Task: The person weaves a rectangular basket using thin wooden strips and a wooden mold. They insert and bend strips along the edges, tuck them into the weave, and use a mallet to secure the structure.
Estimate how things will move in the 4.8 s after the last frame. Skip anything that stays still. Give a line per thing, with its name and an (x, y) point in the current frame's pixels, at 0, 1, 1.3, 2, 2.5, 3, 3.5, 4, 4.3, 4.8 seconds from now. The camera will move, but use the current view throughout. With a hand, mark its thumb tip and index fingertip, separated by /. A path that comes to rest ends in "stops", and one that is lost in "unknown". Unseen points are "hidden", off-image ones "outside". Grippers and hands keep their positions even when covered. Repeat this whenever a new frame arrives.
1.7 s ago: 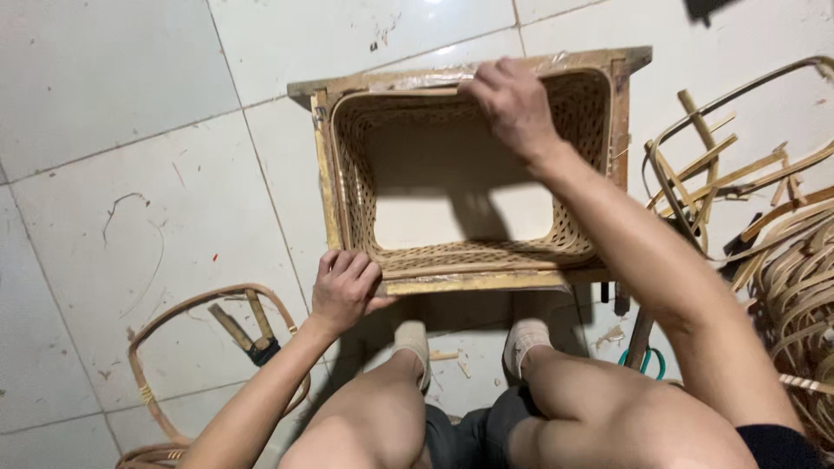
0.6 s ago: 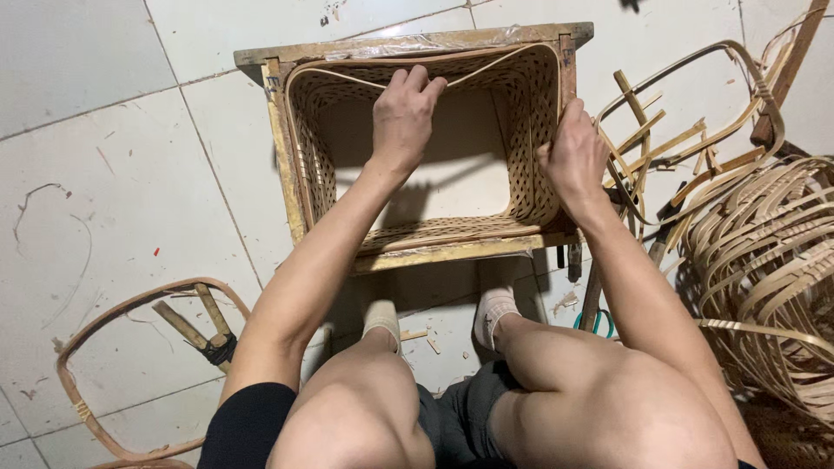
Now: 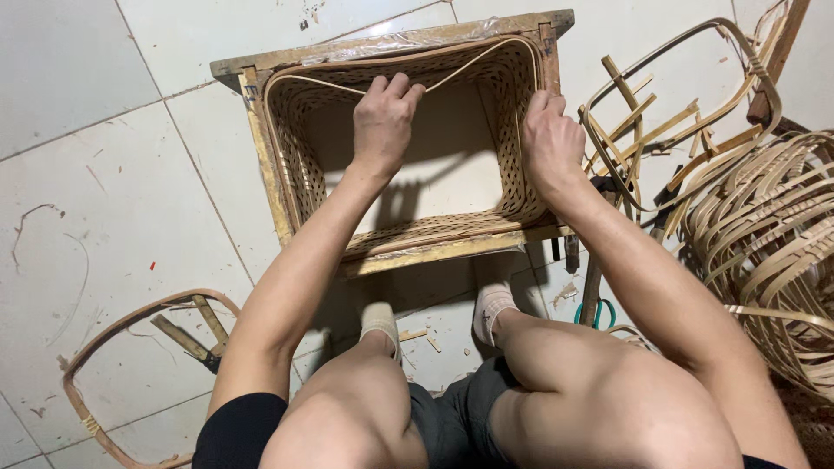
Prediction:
thin rectangular bamboo rim hoop: (407, 146) (422, 146) (428, 145) (433, 148) (433, 148) (428, 144) (426, 148) (425, 149) (418, 152) (407, 156)
left hand: (404, 101)/(418, 88) (368, 115)/(387, 85) (399, 94)/(413, 64) (423, 111)/(422, 108) (420, 103)/(420, 102) (389, 93)/(401, 77) (279, 121)/(257, 116) (328, 94)/(272, 53) (451, 96)/(415, 22) (439, 99)/(400, 42)
right hand: (555, 122)/(553, 109) (420, 99)/(403, 75) (403, 134)/(396, 123) (289, 152)/(293, 132) (291, 152)/(291, 137) (414, 97)/(413, 90) (410, 93)/(398, 90) (410, 111)/(391, 107) (392, 256)/(401, 243) (383, 263)/(401, 251)

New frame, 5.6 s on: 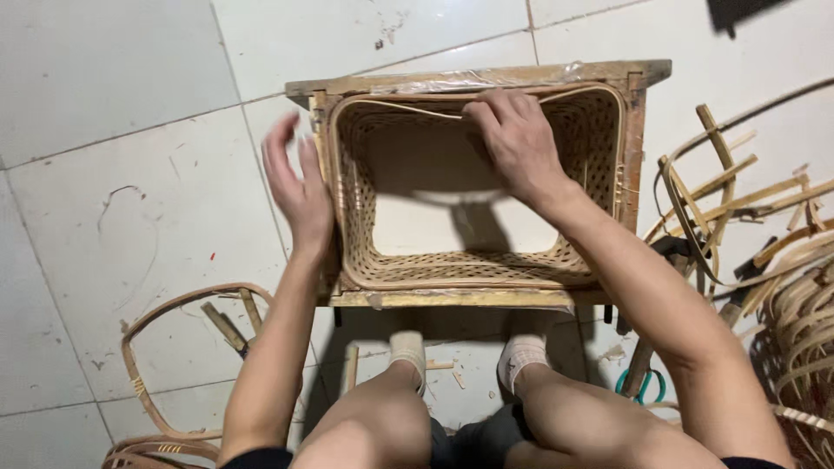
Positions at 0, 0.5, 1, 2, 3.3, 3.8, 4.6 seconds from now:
thin rectangular bamboo rim hoop: (477, 186) (473, 172) (523, 229) (478, 299) (452, 114) (558, 159) (507, 151)
left hand: (323, 140)/(304, 113) (339, 191)/(321, 156) (391, 316)/(393, 273) (470, 352)/(471, 322) (234, 161)/(216, 118) (390, 222)/(381, 195) (409, 287)/(388, 255)
right hand: (475, 127)/(470, 110) (460, 86)/(462, 81) (585, 257)/(582, 218) (564, 349)/(538, 327) (487, 237)/(442, 205) (504, 269)/(462, 247) (466, 262)/(450, 249)

